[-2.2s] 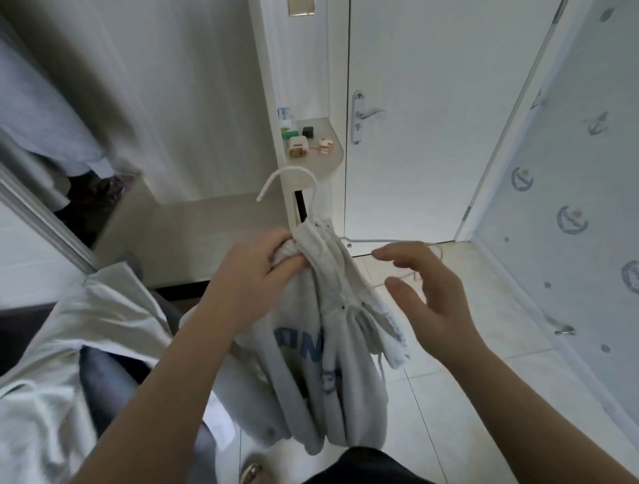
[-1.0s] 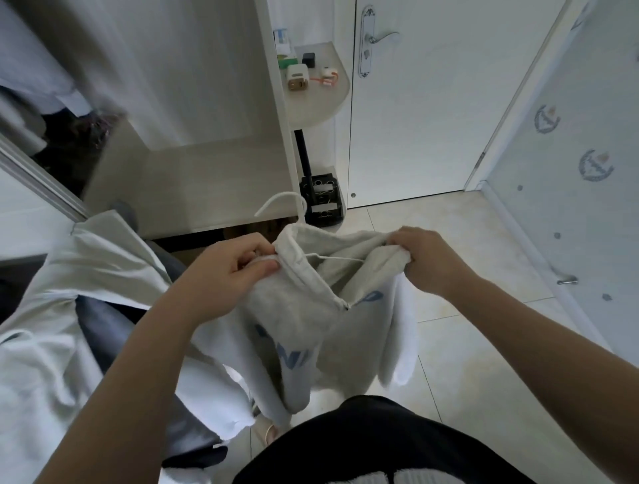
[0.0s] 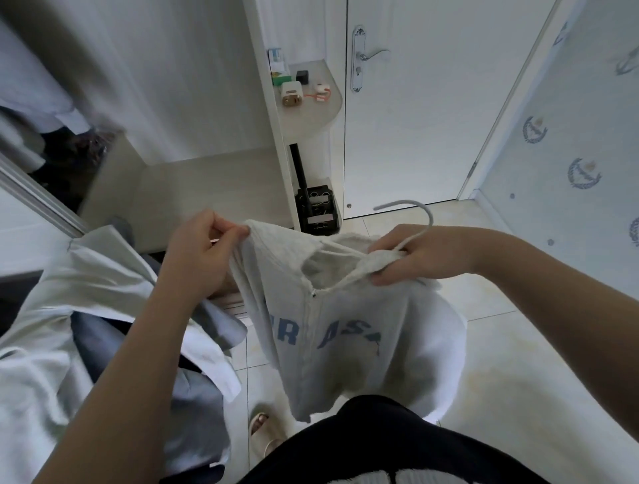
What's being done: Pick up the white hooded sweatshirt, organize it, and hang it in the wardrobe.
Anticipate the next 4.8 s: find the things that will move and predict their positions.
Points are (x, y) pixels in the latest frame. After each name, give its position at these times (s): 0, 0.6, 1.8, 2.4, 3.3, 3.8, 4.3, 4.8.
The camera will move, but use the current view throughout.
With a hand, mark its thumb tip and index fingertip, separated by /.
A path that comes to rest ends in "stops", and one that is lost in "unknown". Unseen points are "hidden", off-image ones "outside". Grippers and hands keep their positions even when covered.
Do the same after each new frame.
white hooded sweatshirt with blue letters: (344, 324) (351, 322) (335, 313) (312, 316) (333, 318) (317, 312) (309, 280) (246, 169)
white wire hanger: (384, 256) (363, 258) (325, 222) (309, 221) (324, 215) (321, 211) (282, 155) outside
left hand: (241, 227)/(231, 237) (299, 257)/(288, 256) (276, 228)/(273, 245) (259, 232)/(249, 258) (269, 209)/(268, 234) (242, 195)/(240, 182) (229, 166)/(231, 183) outside/(146, 10)
right hand: (367, 279)/(371, 286) (348, 237)/(355, 268) (378, 252)/(379, 243) (392, 236)/(380, 239) (323, 222)/(334, 221) (321, 210)/(332, 233) (357, 184)/(377, 201) (252, 15)/(279, 44)

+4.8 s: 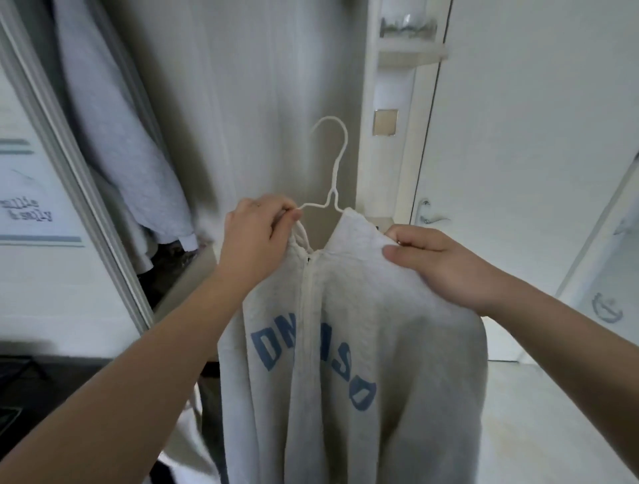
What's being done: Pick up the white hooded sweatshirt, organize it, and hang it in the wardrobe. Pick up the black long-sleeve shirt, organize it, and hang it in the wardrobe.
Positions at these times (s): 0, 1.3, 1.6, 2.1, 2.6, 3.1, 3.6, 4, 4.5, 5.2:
white hooded sweatshirt with blue letters: (344, 354) (228, 74) (214, 22) (197, 39) (172, 54) (123, 59) (101, 56) (118, 60) (118, 60) hidden
white wire hanger: (332, 205) outside outside outside outside outside outside outside hidden hidden
left hand: (293, 209)/(295, 217) (220, 10)/(206, 3) outside (160, 8)/(163, 8) outside (96, 21)/(88, 7) (74, 37)/(67, 18) (54, 32)/(37, 8) outside unknown
right hand: (382, 246)/(396, 264) outside unknown

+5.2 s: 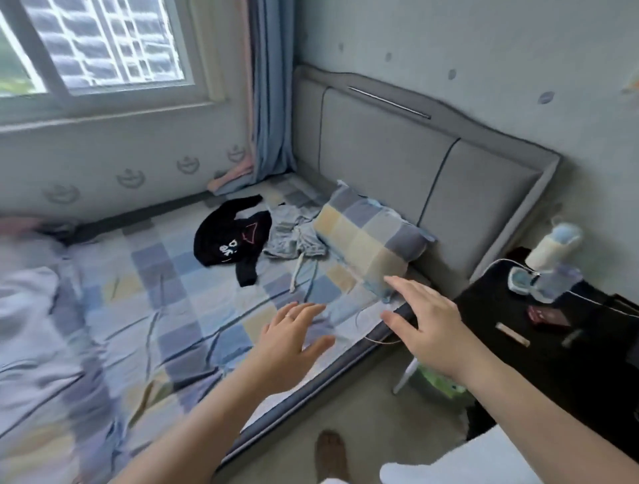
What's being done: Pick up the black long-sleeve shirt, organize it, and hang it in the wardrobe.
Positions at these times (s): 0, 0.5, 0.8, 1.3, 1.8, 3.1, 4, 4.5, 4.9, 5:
black long-sleeve printed shirt: (233, 237) (233, 237) (233, 237) (233, 237) (231, 239) (244, 308) (260, 314) (250, 286) (256, 244) (257, 224)
left hand: (332, 334)/(325, 303) (264, 276)/(254, 266) (244, 282)/(236, 278) (226, 286)/(223, 278) (216, 260)/(214, 257) (246, 340)/(241, 346) (245, 284)/(243, 284) (233, 275)/(230, 279) (228, 193)/(234, 190) (232, 171)/(241, 170)
right hand: (383, 311)/(385, 276) (305, 247)/(301, 234) (276, 253)/(272, 245) (240, 274)/(239, 263) (236, 257)/(235, 252) (257, 329)/(257, 326) (262, 278)/(262, 273) (289, 263)/(287, 260) (272, 239)/(275, 236) (266, 229)/(261, 214)

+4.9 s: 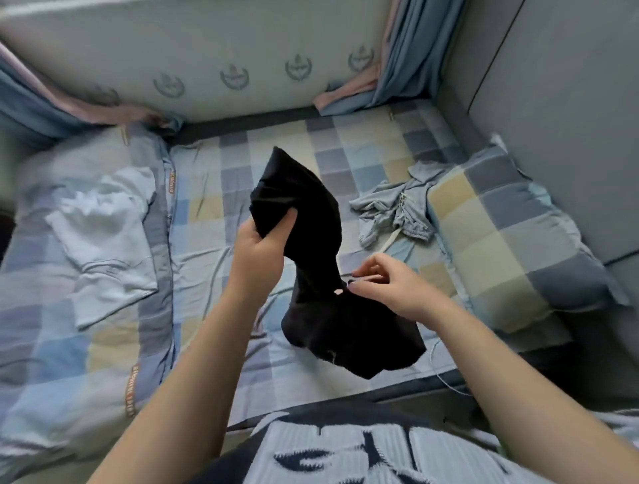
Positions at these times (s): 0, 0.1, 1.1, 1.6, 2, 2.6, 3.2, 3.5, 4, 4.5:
black long-sleeve printed shirt: (324, 279) (331, 272) (388, 224) (392, 225) (351, 247) (354, 246) (391, 245) (292, 285) (207, 282) outside
left hand: (292, 208)/(305, 205) (302, 183)/(317, 191) (408, 238)/(385, 209) (363, 162)/(381, 164) (367, 110)/(383, 117) (339, 172)/(330, 155) (361, 189)/(382, 189) (322, 215)/(324, 225) (160, 183)/(173, 187) (267, 482)/(274, 468)
right hand: (349, 287)/(357, 275) (340, 283)/(345, 241) (429, 85)/(415, 105) (475, 121)/(468, 117) (355, 260)/(350, 225) (402, 133)/(399, 152) (447, 108)/(430, 104) (343, 292)/(355, 249) (276, 306)/(274, 319) outside

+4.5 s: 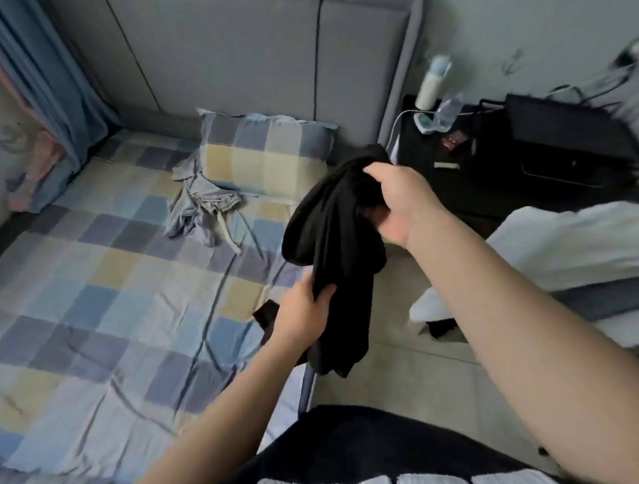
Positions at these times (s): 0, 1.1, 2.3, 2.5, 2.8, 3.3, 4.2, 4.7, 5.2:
black long-sleeve printed shirt: (339, 254) outside outside outside outside outside outside outside outside
left hand: (335, 287)/(331, 286) outside outside outside outside unknown
right hand: (358, 171)/(350, 167) outside outside outside outside unknown

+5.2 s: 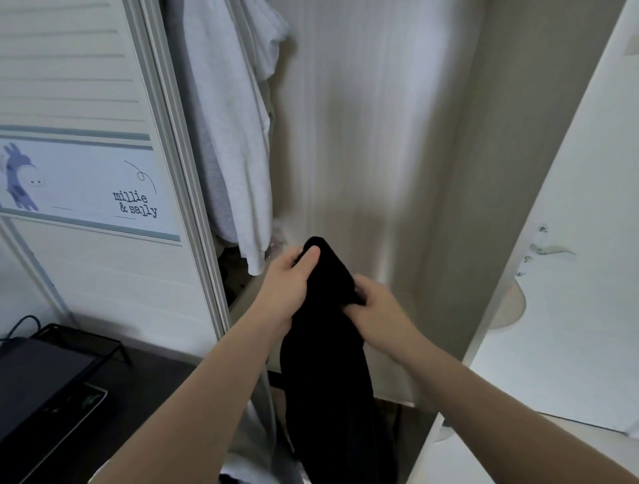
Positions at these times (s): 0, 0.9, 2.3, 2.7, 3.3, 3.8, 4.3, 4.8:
black long-sleeve printed shirt: (327, 364) (365, 342) (326, 281) (331, 138) (362, 28) (354, 29) (344, 37) (313, 100)
left hand: (318, 249)/(315, 264) (315, 229)/(327, 231) (278, 158)/(274, 183) outside outside outside outside outside
right hand: (344, 310)/(338, 299) (373, 237)/(376, 237) (409, 169)/(398, 168) outside outside outside outside outside

